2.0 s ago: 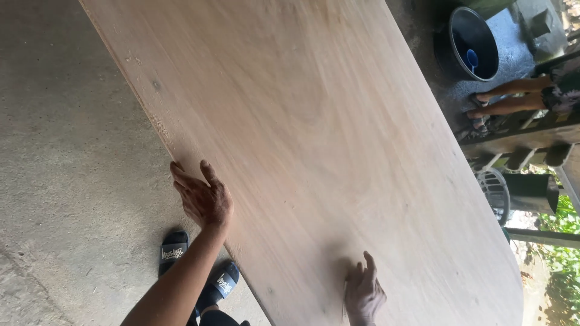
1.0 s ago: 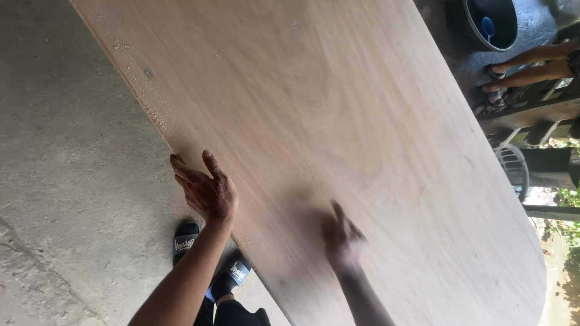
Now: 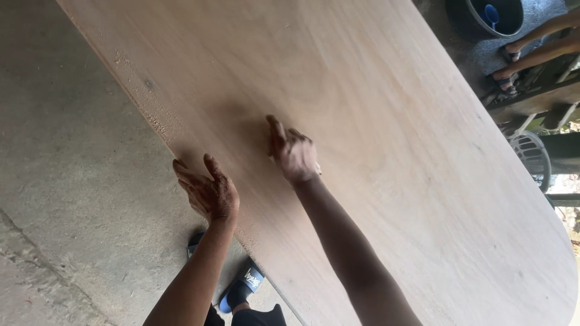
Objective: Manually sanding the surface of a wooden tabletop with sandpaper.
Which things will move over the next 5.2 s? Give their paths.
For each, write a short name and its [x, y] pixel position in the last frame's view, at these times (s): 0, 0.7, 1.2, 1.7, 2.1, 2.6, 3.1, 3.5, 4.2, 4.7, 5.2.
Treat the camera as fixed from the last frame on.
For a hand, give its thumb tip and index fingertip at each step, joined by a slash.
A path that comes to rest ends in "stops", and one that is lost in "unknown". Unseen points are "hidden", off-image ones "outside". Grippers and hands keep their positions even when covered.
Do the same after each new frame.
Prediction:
folded piece of sandpaper: [295, 158] [314, 177] [354, 281] [290, 188] [284, 184] [278, 179] [271, 173] hidden hidden [316, 202] hidden
right hand: [278, 149]/[277, 128] [296, 160]/[297, 139] [347, 252]/[352, 238] [275, 180]/[276, 159] [296, 225]/[295, 211] [293, 236]/[295, 220] [243, 167]/[246, 142] [386, 286]/[383, 270] [385, 251]/[387, 238] [287, 194]/[289, 166] [449, 283]/[455, 280]

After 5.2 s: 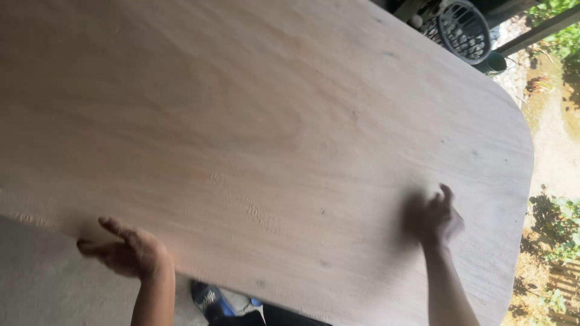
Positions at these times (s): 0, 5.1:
left hand: [103, 210]/[79, 235] [117, 222]/[84, 253]
right hand: [418, 190]/[424, 184] [317, 117]/[307, 99]

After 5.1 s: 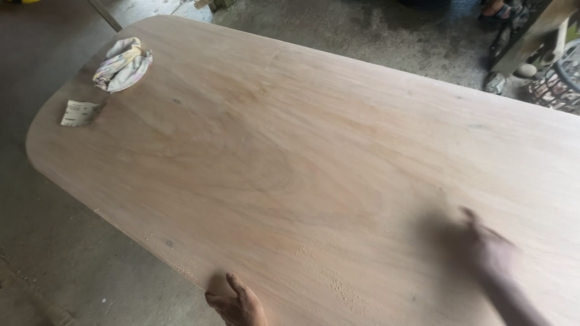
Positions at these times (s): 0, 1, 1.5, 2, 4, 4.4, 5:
folded piece of sandpaper: hidden [384, 215] [373, 220] [414, 267] [396, 268] outside outside
left hand: [227, 283]/[203, 306] [229, 274]/[204, 296] [227, 277]/[205, 296] [233, 274]/[209, 293] unknown
right hand: [397, 194]/[385, 177] [352, 207]/[354, 189] [372, 222]/[361, 206] [362, 227]/[350, 210] [413, 290]/[400, 263] outside outside

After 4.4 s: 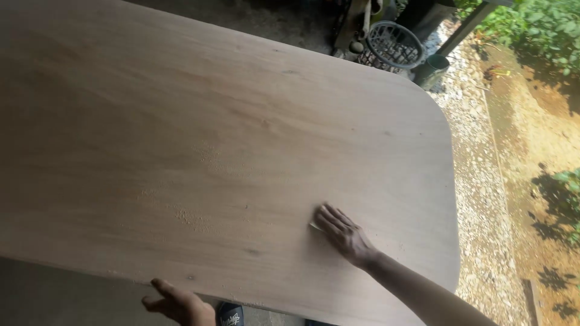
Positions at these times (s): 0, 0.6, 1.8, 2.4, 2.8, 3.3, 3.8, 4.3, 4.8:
folded piece of sandpaper: [319, 223] [399, 233] [269, 170] [368, 198] [255, 158] [348, 183] [294, 170] [293, 162] [352, 194]
left hand: [174, 298]/[158, 317] [190, 262]/[167, 297] [192, 256]/[164, 294] [193, 261]/[167, 295] [195, 256]/[167, 295] [192, 257]/[164, 292] [194, 262]/[168, 297] [194, 258]/[164, 295] [196, 263]/[164, 297]
right hand: [327, 231]/[319, 215] [404, 235]/[389, 224] [280, 175]/[264, 173] [374, 196]/[357, 196] [266, 165]/[253, 158] [356, 183]/[340, 180] [307, 176]/[288, 170] [303, 165]/[286, 159] [360, 195]/[343, 189]

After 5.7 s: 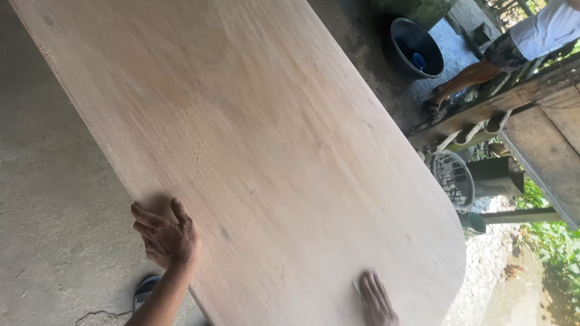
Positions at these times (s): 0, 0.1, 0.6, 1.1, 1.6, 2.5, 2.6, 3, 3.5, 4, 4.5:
folded piece of sandpaper: [362, 285] [360, 276] [308, 176] [322, 197] [315, 186] [303, 174] [326, 218] [273, 139] [338, 238] [316, 175] [314, 161]
right hand: [364, 288]/[361, 271] [363, 277]/[361, 262] [313, 189]/[307, 174] [329, 208]/[319, 193] [325, 201]/[315, 184] [311, 193]/[303, 177] [331, 234]/[321, 215] [277, 154]/[270, 137] [344, 247]/[335, 227] [319, 180]/[310, 166] [317, 174]/[311, 159]

